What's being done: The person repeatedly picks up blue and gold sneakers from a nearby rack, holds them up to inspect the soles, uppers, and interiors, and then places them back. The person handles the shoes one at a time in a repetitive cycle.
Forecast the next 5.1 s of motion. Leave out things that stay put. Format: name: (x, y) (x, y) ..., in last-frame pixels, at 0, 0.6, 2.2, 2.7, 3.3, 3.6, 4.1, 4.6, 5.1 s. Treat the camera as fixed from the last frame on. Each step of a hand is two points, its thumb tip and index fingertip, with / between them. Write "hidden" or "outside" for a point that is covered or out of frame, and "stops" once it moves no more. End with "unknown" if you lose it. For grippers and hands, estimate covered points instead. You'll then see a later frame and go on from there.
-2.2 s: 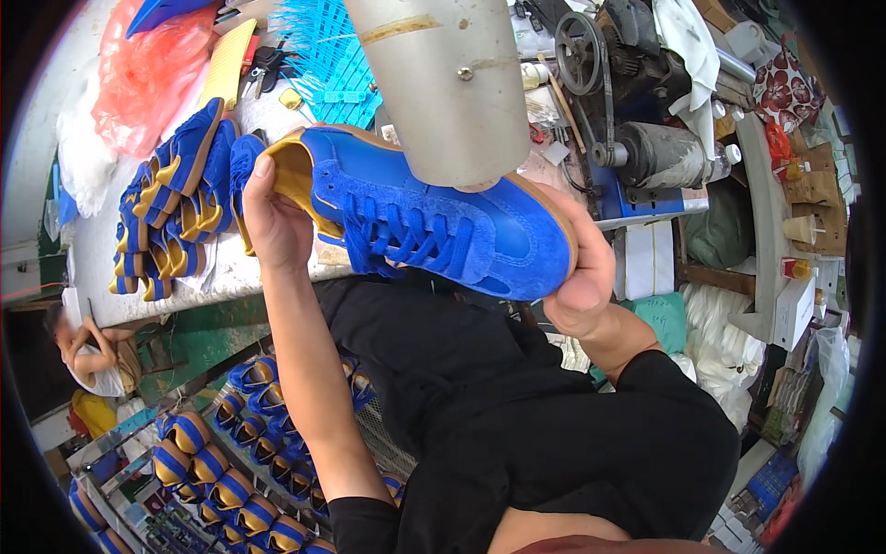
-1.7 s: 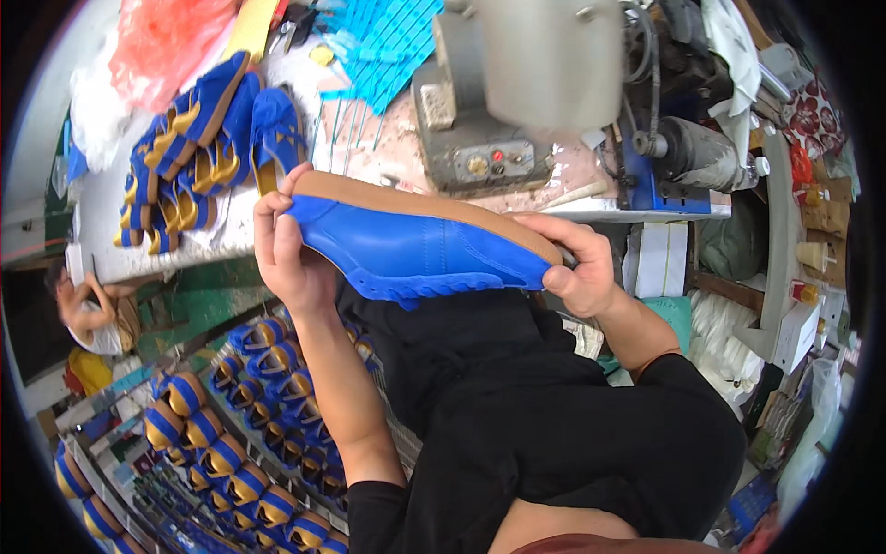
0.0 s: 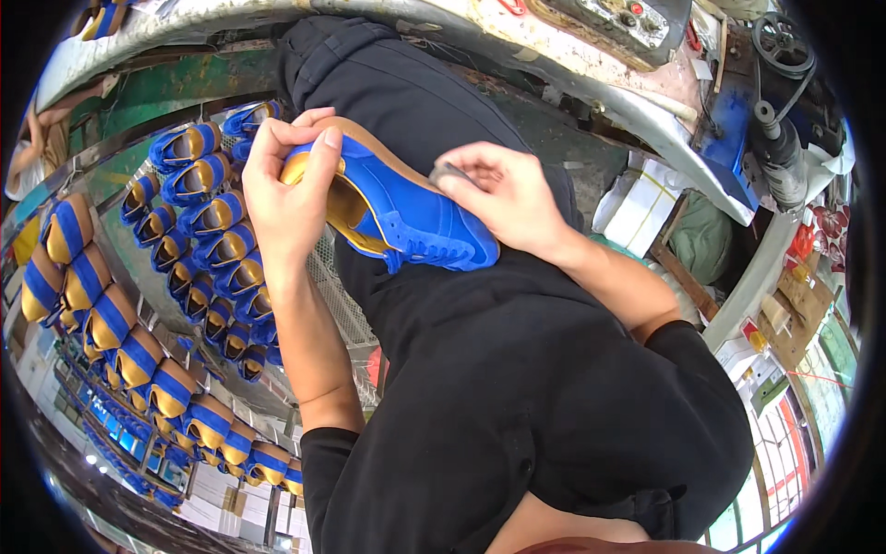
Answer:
blue and gold sneaker: (390, 201) (345, 202) (805, 123) (769, 65) (571, 55) (422, 94) (326, 157) (332, 242) hidden
small grey cleaning tool: (451, 175) (532, 172) hidden hidden hidden hidden hidden hidden hidden
left hand: (334, 134)/(318, 140) (224, 198)/(215, 192) unknown
right hand: (453, 187)/(446, 171) (535, 173)/(525, 157) (833, 242)/(814, 178) (815, 196)/(795, 152) (731, 137)/(702, 67) (662, 103)/(636, 37) (389, 67)/(376, 48) (355, 112)/(352, 110) (346, 129)/(349, 126)

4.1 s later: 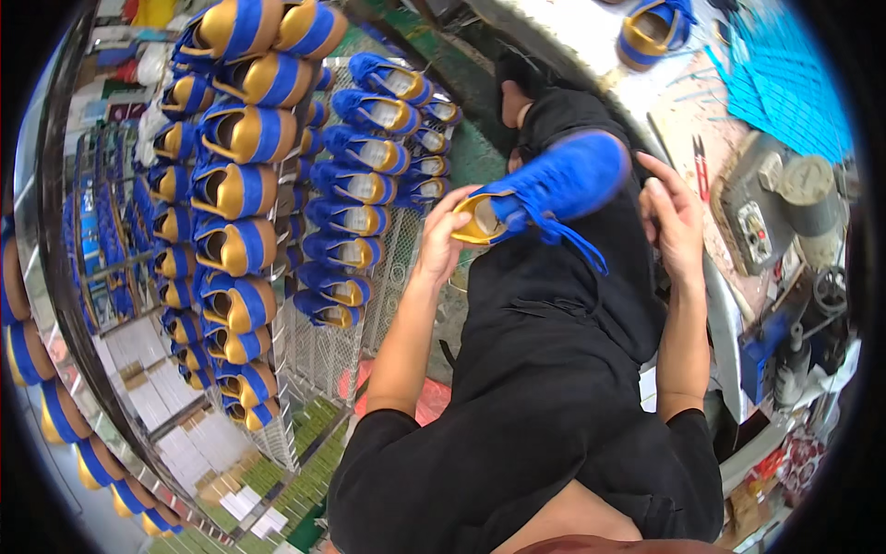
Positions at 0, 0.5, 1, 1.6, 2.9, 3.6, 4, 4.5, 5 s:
blue and gold sneaker: (547, 191) (425, 248) hidden hidden hidden hidden hidden hidden hidden
blue and gold sneaker: (655, 30) (655, 30) (655, 30) (655, 17) (774, 318) (787, 303) (779, 281) (737, 260) (723, 261)
left hand: (470, 219)/(482, 191) (423, 256)/(435, 255) (424, 241)/(431, 240) (653, 64)/(625, 15) (788, 318)/(771, 251) (823, 262)/(798, 232) (799, 191)/(787, 200) (694, 207)/(688, 142) (672, 219)/(670, 162)
right hand: (652, 183)/(642, 161) (592, 182)/(583, 177) (574, 186)/(570, 184) (629, 195)/(616, 194) (816, 379)/(806, 339) (815, 386)/(805, 353) (805, 362)/(798, 344) (786, 359)/(795, 276) (781, 336)/(784, 277)

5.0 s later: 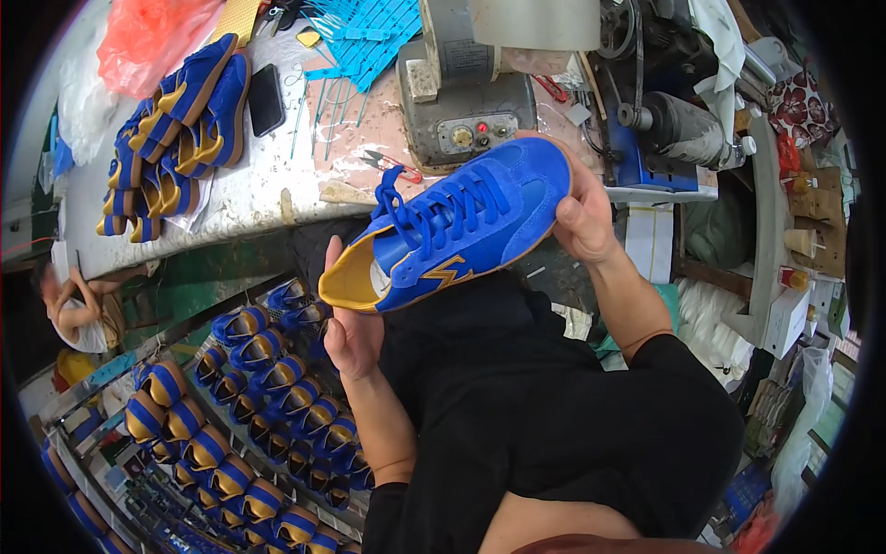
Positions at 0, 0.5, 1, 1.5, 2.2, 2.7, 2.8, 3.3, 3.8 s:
blue and gold sneaker: (450, 229) (454, 227) (444, 219) (412, 146) (394, 175) (421, 171) (420, 163) (416, 142) (410, 187)
left hand: (330, 322)/(334, 242) (321, 313)/(341, 251) (313, 294)/(291, 229) (212, 191)/(245, 125) (226, 246)/(211, 173) (246, 250)/(252, 181) (236, 235)/(251, 173) (227, 178)/(253, 139) (293, 277)/(255, 208)
right hand: (563, 204)/(525, 135) (576, 180)/(518, 133) (605, 154)/(527, 129) (602, 117)/(541, 95) (577, 139)/(514, 97) (594, 121)/(533, 98) (597, 115)/(537, 95) (597, 97)/(541, 85) (568, 136)/(512, 97)

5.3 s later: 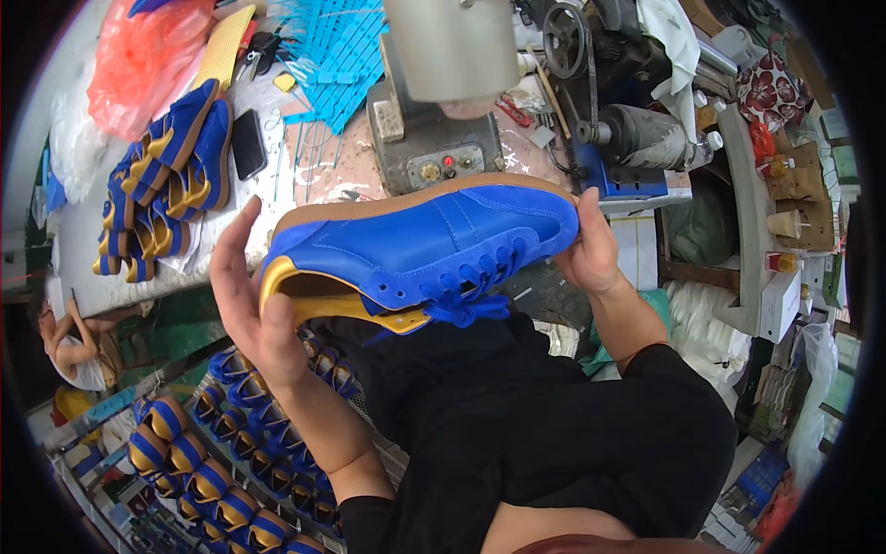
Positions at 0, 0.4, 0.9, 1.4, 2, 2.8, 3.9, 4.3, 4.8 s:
blue and gold sneaker: (422, 252) (412, 198) (414, 175) (430, 210) (520, 204) (521, 173) (376, 276) (344, 329) (325, 373)
left hand: (275, 298)/(237, 215) (235, 158)/(243, 115) (249, 113)/(278, 88) (329, 252)/(280, 148) (401, 269)/(332, 129) (389, 169)/(355, 84) (334, 347)/(247, 274) (241, 368)/(289, 329) (304, 420)/(296, 395)
right hand: (590, 188)/(511, 190) (599, 193)/(506, 177) (593, 184)/(502, 159) (604, 198)/(543, 180) (712, 205)/(629, 174) (700, 183)/(626, 156) (515, 181)/(469, 193) (424, 223)/(405, 267) (326, 271)/(343, 303)

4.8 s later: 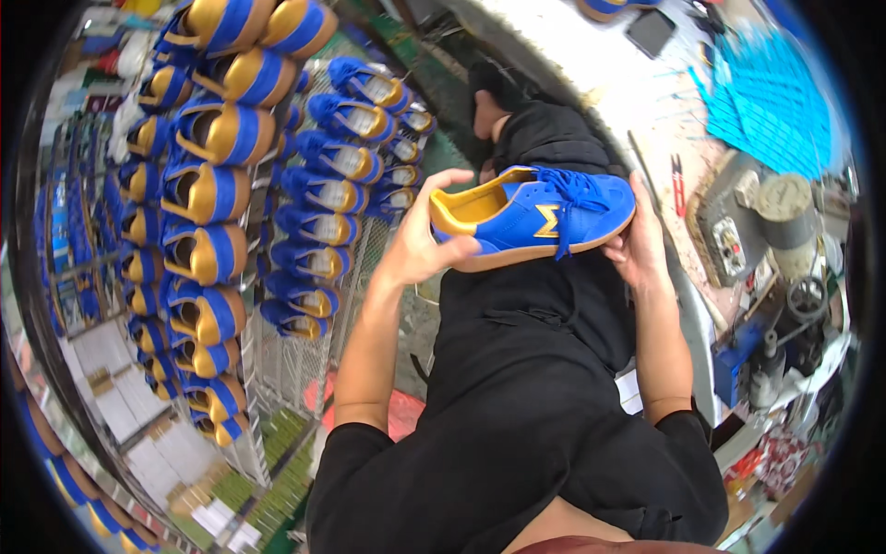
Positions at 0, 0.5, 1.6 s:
blue and gold sneaker: (533, 217) (398, 261) hidden
left hand: (471, 224)/(466, 189) (399, 270)/(399, 271) (371, 260)/(367, 265)
right hand: (637, 175)/(616, 205) (565, 172)/(557, 172) (565, 174)/(556, 176)

